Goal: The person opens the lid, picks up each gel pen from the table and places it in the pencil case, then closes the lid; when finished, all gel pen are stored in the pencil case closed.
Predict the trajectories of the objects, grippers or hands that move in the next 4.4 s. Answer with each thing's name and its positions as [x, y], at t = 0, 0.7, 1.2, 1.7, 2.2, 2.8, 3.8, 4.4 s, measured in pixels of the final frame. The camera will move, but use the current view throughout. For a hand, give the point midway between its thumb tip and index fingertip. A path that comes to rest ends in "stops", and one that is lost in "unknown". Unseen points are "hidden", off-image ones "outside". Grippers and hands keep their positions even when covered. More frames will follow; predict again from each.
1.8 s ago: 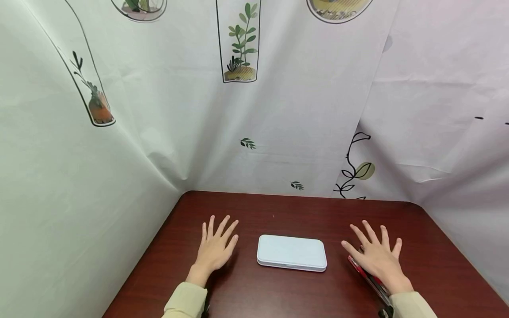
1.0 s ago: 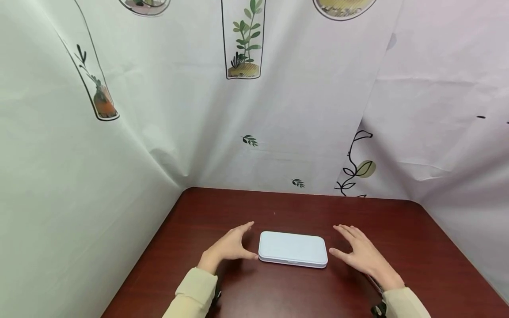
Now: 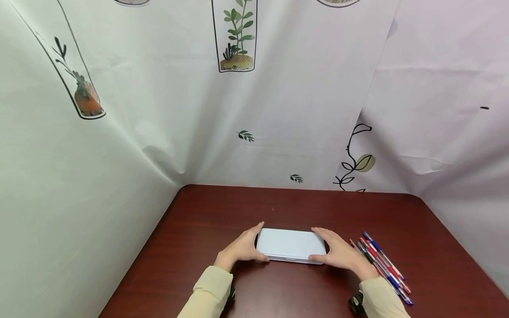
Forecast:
right hand: [309, 245] [293, 247] [289, 248] [289, 248] [288, 248] [289, 247] [292, 245] [301, 225]

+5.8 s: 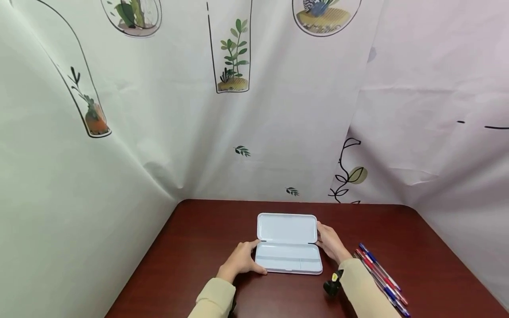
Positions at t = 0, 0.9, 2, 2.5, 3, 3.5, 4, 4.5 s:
blue gel pen: [379, 266] [379, 266] [379, 266] [379, 266] [378, 263] [379, 258] [372, 251] [354, 247]
right hand: [314, 225] [326, 226] [371, 251] [377, 264] [377, 266] [377, 259] [367, 252] [348, 250]

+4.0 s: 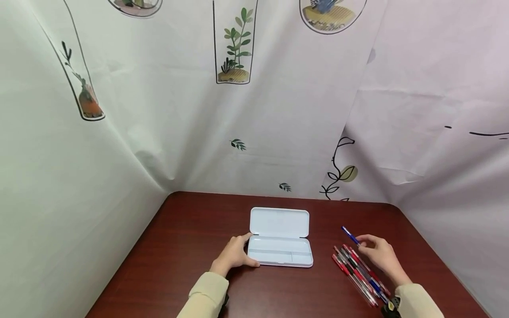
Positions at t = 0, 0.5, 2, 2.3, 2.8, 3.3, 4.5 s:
blue gel pen: [362, 246] [346, 243] [288, 245] [283, 249] stops
right hand: [358, 248] [339, 245] [284, 249] [279, 251] [284, 246] [294, 246] [330, 249]

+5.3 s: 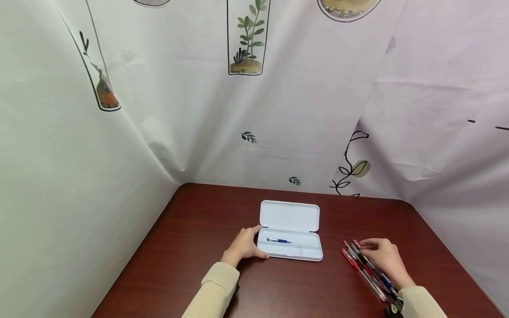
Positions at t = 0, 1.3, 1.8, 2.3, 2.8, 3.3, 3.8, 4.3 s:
red gel pen: hidden [383, 264] [384, 264] [383, 257] [373, 255] [360, 251] [346, 248] [333, 245]
right hand: [361, 252] [379, 265] [381, 266] [379, 259] [367, 256] [355, 251] [340, 248] [328, 247]

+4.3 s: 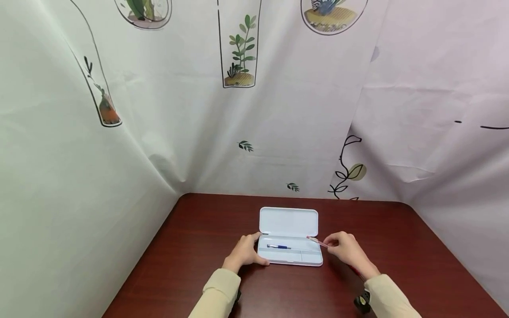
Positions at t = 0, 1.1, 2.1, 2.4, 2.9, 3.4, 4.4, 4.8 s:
red gel pen: [331, 247] [304, 244] [293, 245] stops
right hand: [326, 251] [299, 247] [289, 247] [288, 244] [294, 244] [301, 245] [322, 248] [334, 250]

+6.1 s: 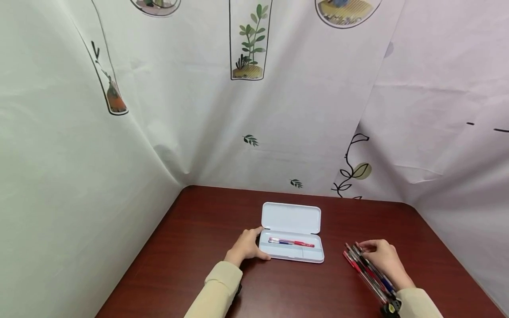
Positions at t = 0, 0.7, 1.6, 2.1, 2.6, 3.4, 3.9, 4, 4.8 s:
red gel pen: [374, 264] [374, 264] [377, 264] [372, 257] [361, 251] [340, 244] [327, 243] [324, 243] [308, 241]
right hand: [362, 254] [372, 265] [375, 267] [370, 260] [360, 254] [336, 247] [322, 246] [319, 246] [304, 244]

